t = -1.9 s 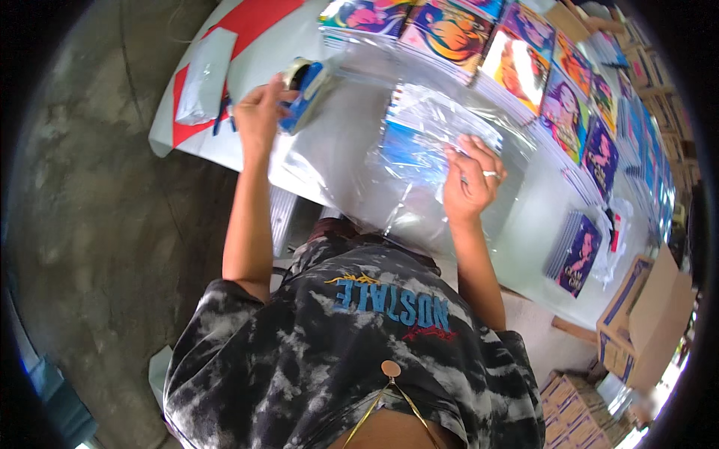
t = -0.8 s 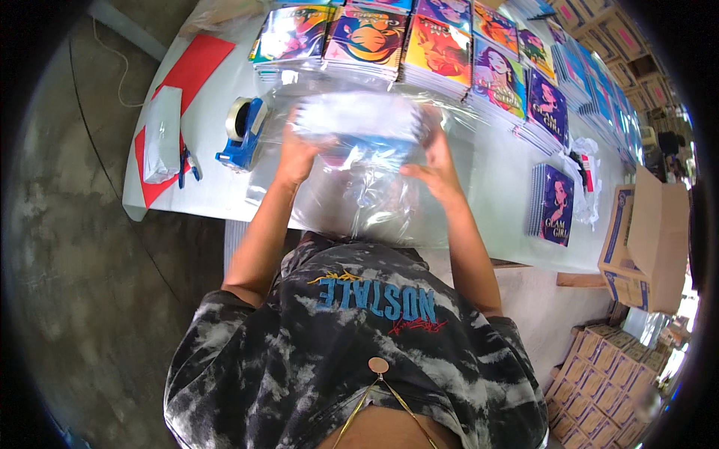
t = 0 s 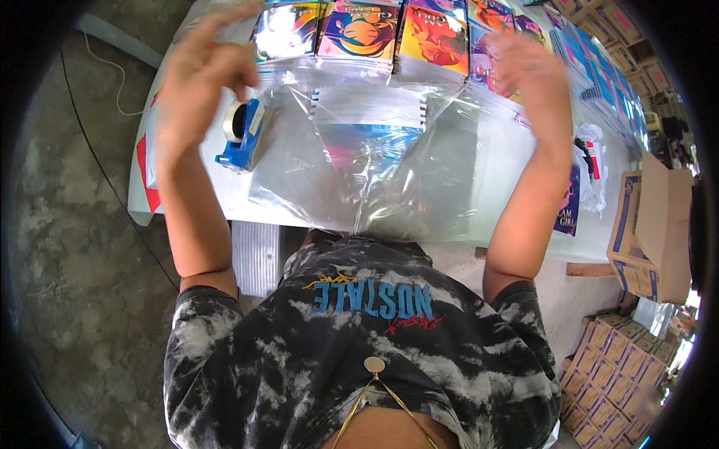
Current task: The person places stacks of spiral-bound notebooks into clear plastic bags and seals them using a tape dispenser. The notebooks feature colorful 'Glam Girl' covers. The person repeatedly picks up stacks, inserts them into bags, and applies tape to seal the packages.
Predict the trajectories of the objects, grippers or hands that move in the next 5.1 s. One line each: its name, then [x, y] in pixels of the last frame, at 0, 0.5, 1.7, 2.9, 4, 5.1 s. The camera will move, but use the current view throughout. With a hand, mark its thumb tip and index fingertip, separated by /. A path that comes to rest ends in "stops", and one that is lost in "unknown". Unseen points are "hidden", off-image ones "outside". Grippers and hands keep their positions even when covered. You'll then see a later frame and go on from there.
plastic-wrapped notebook bundle with purple cover: [368, 123] [368, 123] [368, 123] [374, 125] [370, 124] [361, 138]
left hand: [246, 49]/[258, 19] [235, 39]/[219, 21] [271, 77]/[252, 52] [345, 89]/[339, 53] [220, 149]/[219, 147] [353, 165]/[351, 185]
right hand: [497, 50]/[485, 40] [336, 202]/[329, 168] [408, 135]/[436, 112] [367, 146]/[363, 123] [384, 142]/[381, 145] [370, 158]/[363, 133]

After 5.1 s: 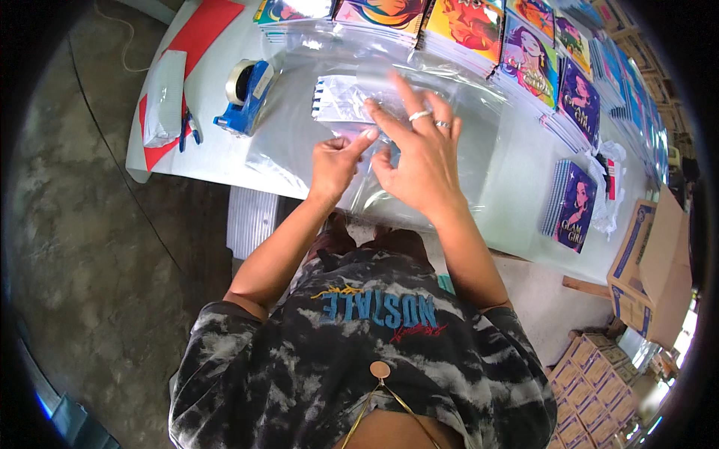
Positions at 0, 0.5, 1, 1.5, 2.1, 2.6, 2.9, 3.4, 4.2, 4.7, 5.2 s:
plastic-wrapped notebook bundle with purple cover: [371, 112] [483, 188] [582, 216] [590, 212] stops
clear plastic wrapping sheet: hidden [425, 125] [425, 125] [425, 125] [425, 125] [380, 135] [389, 130] stops
dark purple Glam Girl notebook: [579, 101] [579, 101] [579, 101] [579, 101] [579, 101] [579, 101] [579, 101] [579, 105] [407, 126] stops
Glam Girl notebook with woman in orange headband: [380, 9] [380, 9] [380, 9] [380, 9] [380, 9] [380, 9] [380, 9] [374, 5] [382, 120] stops
left hand: [360, 140]/[354, 162] [444, 160]/[436, 155] [578, 199]/[571, 187] [528, 197]/[536, 161] [246, 91]/[251, 88] [285, 133]/[263, 113] [308, 106]/[284, 84] [424, 26]/[409, 3] [345, 100]/[367, 91] [303, 20]/outside outside
right hand: [378, 137]/[373, 107] [474, 247]/[472, 235] [564, 251]/[579, 242] [560, 243]/[579, 237] [447, 205]/[465, 187] [449, 207]/[464, 189] [490, 190]/[500, 178] [561, 99]/[578, 110] [429, 145]/[430, 144] [478, 66]/[471, 32] [481, 46]/[477, 32]

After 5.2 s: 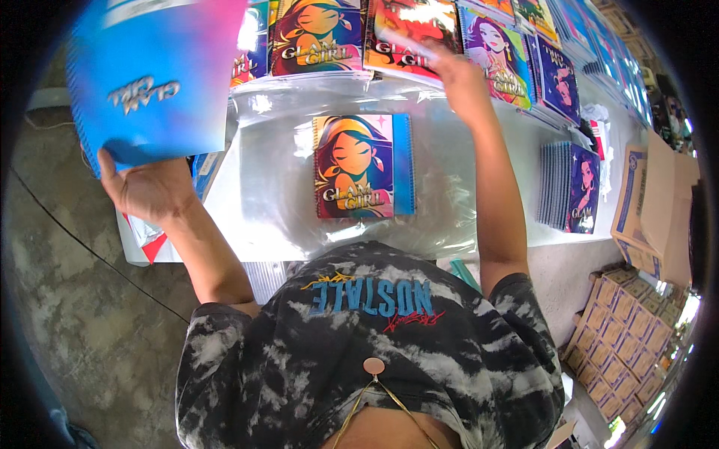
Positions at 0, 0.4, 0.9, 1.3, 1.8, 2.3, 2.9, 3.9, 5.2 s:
purple, green and yellow Glam Girl notebook: [152, 79] [198, 89] [353, 158] [347, 153] [347, 153] [347, 153] hidden hidden hidden
red-orange Glam Girl notebook: [410, 43] [373, 154] [401, 164] [401, 164] [401, 164] [401, 164] hidden hidden hidden
green and lilac Glam Girl notebook: [495, 58] [495, 58] [494, 57] [440, 104] [385, 157] [385, 157] [385, 157] hidden hidden
Glam Girl notebook with blue back and green-purple front: outside outside outside outside outside outside [347, 154] hidden hidden
lavender Glam Girl notebook: outside outside outside outside outside outside outside [381, 165] [407, 162]
pink and turquoise Glam Girl notebook: outside outside outside outside outside outside outside [323, 131] [326, 120]
orange and purple Glam Girl notebook: outside outside outside outside outside outside outside outside [373, 158]
left hand: [100, 155]/[113, 117] [158, 158]/[174, 117] [369, 181]/[364, 148] [341, 157]/[288, 110] [294, 63]/[290, 33] outside [301, 136]/[327, 124] [302, 97]/[322, 78] [347, 180]/[335, 139]
right hand: [436, 59]/[428, 42] [387, 205]/[376, 187] [482, 95]/[479, 73] [500, 124]/[498, 113] [446, 4]/outside outside outside [402, 161]/[405, 164] [528, 18]/[526, 2]

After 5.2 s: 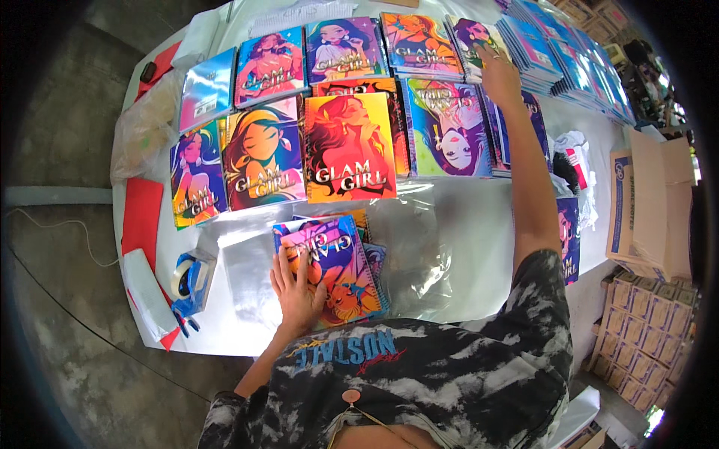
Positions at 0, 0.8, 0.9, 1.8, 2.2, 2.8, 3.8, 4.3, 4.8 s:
clear plastic wrapping sheet: [337, 264] [337, 264] [337, 264] [337, 264] [337, 264] [337, 264] [337, 264] [331, 280] [333, 273]
stack of assorted spiral notebooks with blue-pink back: hidden hidden hidden [308, 334] [324, 327] [332, 317] [326, 277] stops
orange and purple Glam Girl notebook: [335, 272] [332, 351] [332, 351] hidden hidden hidden hidden hidden hidden
yellow-green Glam Girl notebook with blue-pink back: [480, 47] [295, 280] [305, 275] hidden hidden hidden hidden hidden hidden
left hand: [321, 284]/[304, 250] [270, 271]/[257, 260] [279, 271]/[259, 258] [274, 353]/[252, 283] [305, 328]/[279, 278] [325, 328]/[310, 289] [310, 285]/[309, 284] [255, 275]/[244, 270] [247, 261]/[237, 256]
right hand: [483, 67]/[478, 48] [379, 267]/[396, 225] [374, 250]/[390, 226] [350, 357]/[378, 279] [357, 355]/[380, 278] [349, 334]/[367, 284] [349, 278]/[365, 281] [423, 270]/[433, 260] [428, 264]/[433, 257]

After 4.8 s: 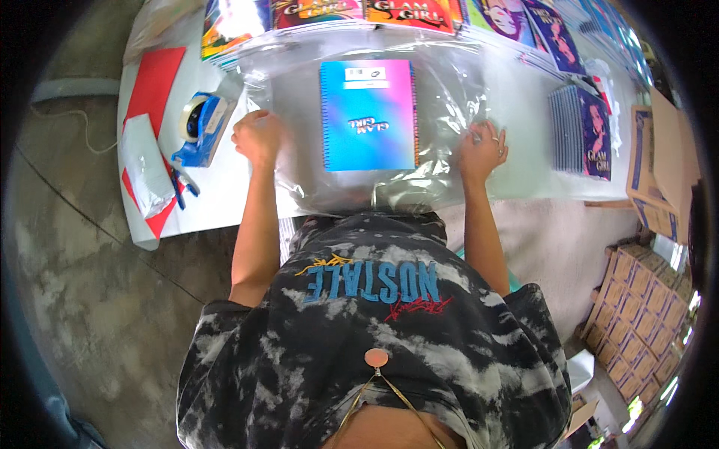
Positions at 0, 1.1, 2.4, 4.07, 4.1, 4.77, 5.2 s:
clear plastic wrapping sheet: [368, 129] [367, 128] [379, 121] [373, 113] [373, 114] [367, 118] [365, 124]
left hand: [269, 114]/[257, 112] [255, 112]/[248, 113] [292, 128]/[287, 137] [350, 28]/[335, 21] [356, 19]/[337, 17] [342, 105]/[330, 77] [363, 121]/[348, 84]
right hand: [471, 132]/[476, 126] [480, 128]/[488, 121] [463, 107]/[466, 101] [355, 134]/[366, 136] [355, 136]/[367, 138] [359, 129]/[366, 133] [356, 126]/[364, 132]

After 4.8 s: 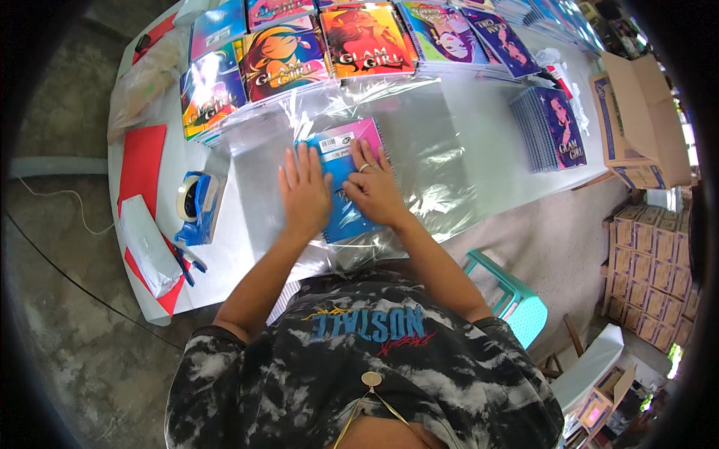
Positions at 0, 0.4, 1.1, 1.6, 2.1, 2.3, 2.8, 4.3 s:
stack of assorted spiral notebooks with blue-pink back: [346, 180] [346, 180] [346, 180] [346, 180] [346, 180] [346, 180] [340, 164] [343, 163]
left hand: [326, 167]/[309, 141] [347, 177]/[327, 144] [217, 226]/[198, 226] [225, 258]/[231, 257] [333, 162]/[310, 171] [302, 174]/[277, 170] [293, 190]/[260, 163] [341, 218]/[343, 221]
right hand: [346, 186]/[352, 189] [342, 183]/[351, 187] [361, 185]/[348, 173] [354, 182]/[336, 145] [347, 190]/[332, 124] [345, 178]/[349, 108] [368, 177]/[387, 114] [368, 176]/[365, 178]

